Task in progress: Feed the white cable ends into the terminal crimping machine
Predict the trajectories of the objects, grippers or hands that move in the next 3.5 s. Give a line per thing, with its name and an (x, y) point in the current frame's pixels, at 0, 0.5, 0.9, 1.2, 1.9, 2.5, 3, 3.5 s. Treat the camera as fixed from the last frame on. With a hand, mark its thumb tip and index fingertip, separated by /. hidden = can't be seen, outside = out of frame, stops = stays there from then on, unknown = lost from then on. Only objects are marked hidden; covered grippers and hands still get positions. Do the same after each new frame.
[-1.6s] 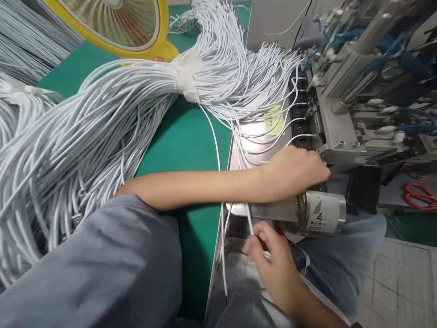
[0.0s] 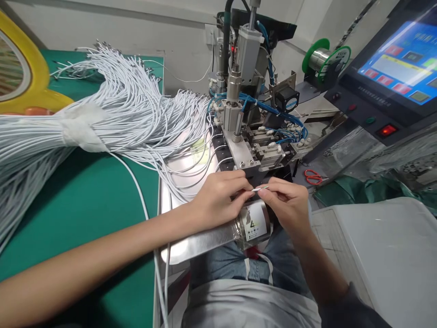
left hand: (252, 191)/(250, 199) (249, 192)/(242, 200) (255, 194)/(256, 200) (252, 193)/(253, 200) (253, 195)/(254, 200) (237, 195)/(246, 193) stops
right hand: (257, 190)/(252, 196) (257, 196)/(256, 208) (259, 188)/(255, 183) (261, 190)/(260, 185) (263, 186)/(262, 191) (255, 187)/(255, 192) (252, 187)/(253, 190) (251, 183)/(253, 189)

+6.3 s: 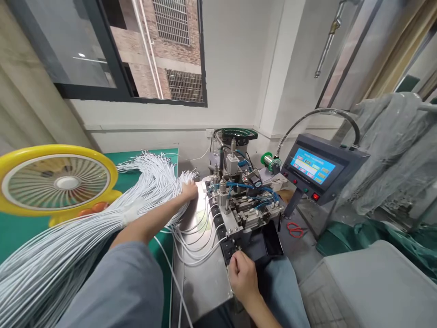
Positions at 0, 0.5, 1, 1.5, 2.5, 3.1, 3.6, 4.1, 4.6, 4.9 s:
few white cables with connectors: (193, 183) (191, 177) (194, 177) (198, 169) (229, 224) (230, 224) (230, 222) (230, 222) (233, 225) (231, 230)
left hand: (202, 190)/(200, 186) (198, 187)/(195, 182) (205, 181)/(202, 179) (196, 170)/(200, 179) (221, 219)/(212, 230) (224, 219)/(213, 231) (223, 217)/(216, 230) (224, 217)/(216, 233) (226, 220)/(216, 232) (227, 225)/(219, 237)
right hand: (234, 258)/(232, 267) (235, 260)/(235, 272) (236, 260)/(234, 270) (236, 260)/(233, 271) (255, 234)/(250, 247) (255, 229)/(251, 248) (237, 226)/(234, 230) (236, 224)/(234, 233) (240, 215)/(235, 223) (232, 221)/(230, 230)

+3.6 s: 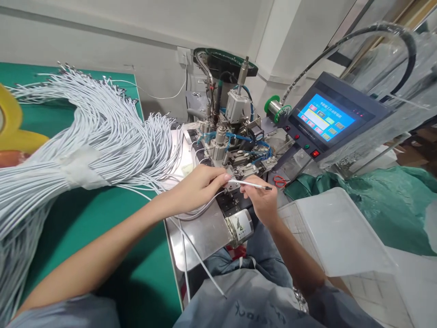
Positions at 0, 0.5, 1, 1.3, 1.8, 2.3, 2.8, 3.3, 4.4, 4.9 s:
white cable: (195, 250) (195, 250) (195, 250) (195, 250) (195, 250) (208, 271) (259, 236) (260, 209) (251, 206) (256, 206)
few white cables with connectors: (238, 181) (236, 181) (241, 184) (240, 190) (239, 190) (158, 125) hidden hidden hidden hidden
left hand: (231, 175)/(220, 192) (231, 175)/(220, 194) (234, 180)/(220, 193) (234, 185)/(223, 199) (238, 184)/(226, 199) (177, 127)/(172, 123) (253, 223)/(252, 210) (255, 211)/(254, 213) (245, 206)/(240, 212) (252, 209)/(252, 213)
right hand: (245, 185)/(241, 190) (243, 183)/(240, 193) (251, 173)/(241, 182) (242, 181)/(238, 190) (245, 181)/(242, 195) (214, 264)/(217, 272) (255, 238)/(251, 237) (260, 206)/(254, 205) (251, 205)/(250, 214) (253, 200)/(249, 199)

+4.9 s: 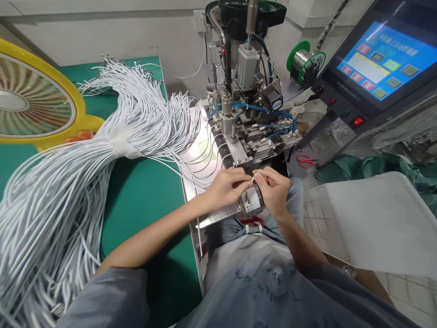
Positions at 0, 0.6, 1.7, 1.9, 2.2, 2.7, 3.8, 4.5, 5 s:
white cable: (253, 179) (251, 174) (250, 174) (250, 175) (250, 176) (246, 178) (244, 176) (233, 181) (224, 175)
left hand: (253, 183)/(254, 187) (248, 178)/(250, 182) (248, 178)/(251, 182) (249, 180)/(252, 183) (248, 182)/(250, 184) (243, 181)/(248, 180) (238, 181)/(246, 179) (227, 183)/(229, 187) (225, 179)/(227, 181)
right hand: (255, 174)/(251, 173) (258, 172)/(254, 174) (256, 170)/(256, 174) (256, 171)/(256, 174) (254, 173)/(254, 177) (250, 177)/(250, 178) (248, 175)/(249, 176) (257, 175)/(257, 182) (208, 245)/(214, 254)

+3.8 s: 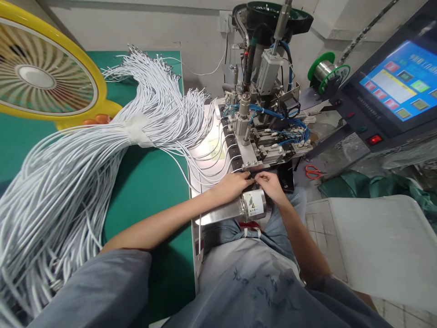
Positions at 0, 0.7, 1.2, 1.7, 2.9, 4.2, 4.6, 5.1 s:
white cable: (253, 179) (241, 181) (233, 175) (219, 173) stops
white cable: (200, 230) (200, 230) (204, 231) (265, 187) (260, 179) (254, 180) stops
left hand: (244, 183)/(252, 182) (233, 183)/(234, 187) (231, 179)/(233, 182) (259, 187)/(264, 185) (254, 182)/(256, 183) (243, 185)/(246, 186) (242, 185)/(250, 181) (244, 184)/(251, 181)
right hand: (255, 178)/(255, 179) (264, 180)/(263, 186) (207, 243)/(212, 253) (260, 187)/(261, 186) (263, 178)/(258, 181) (257, 178)/(255, 180) stops

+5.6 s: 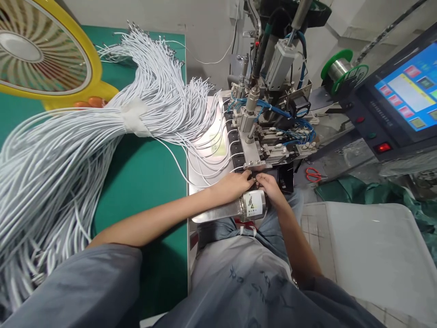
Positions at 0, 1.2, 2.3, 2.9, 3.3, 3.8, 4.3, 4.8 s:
white cable: (255, 179) (253, 182) (214, 184) stops
few white cables with connectors: hidden hidden (204, 120) (192, 52) (247, 144) (264, 168) (265, 170) (256, 154)
left hand: (245, 184)/(251, 181) (237, 184)/(237, 189) (215, 136)/(211, 130) (197, 79)/(210, 99) (244, 139)/(238, 152) (258, 162)/(247, 170) (258, 166)/(244, 174) (254, 150)/(248, 160)
right hand: (255, 176)/(257, 182) (257, 176)/(256, 181) (246, 190)/(245, 194) (246, 190)/(245, 195) (250, 187)/(246, 192) (287, 176)/(271, 188) (279, 167)/(275, 188) (277, 174)/(264, 185)

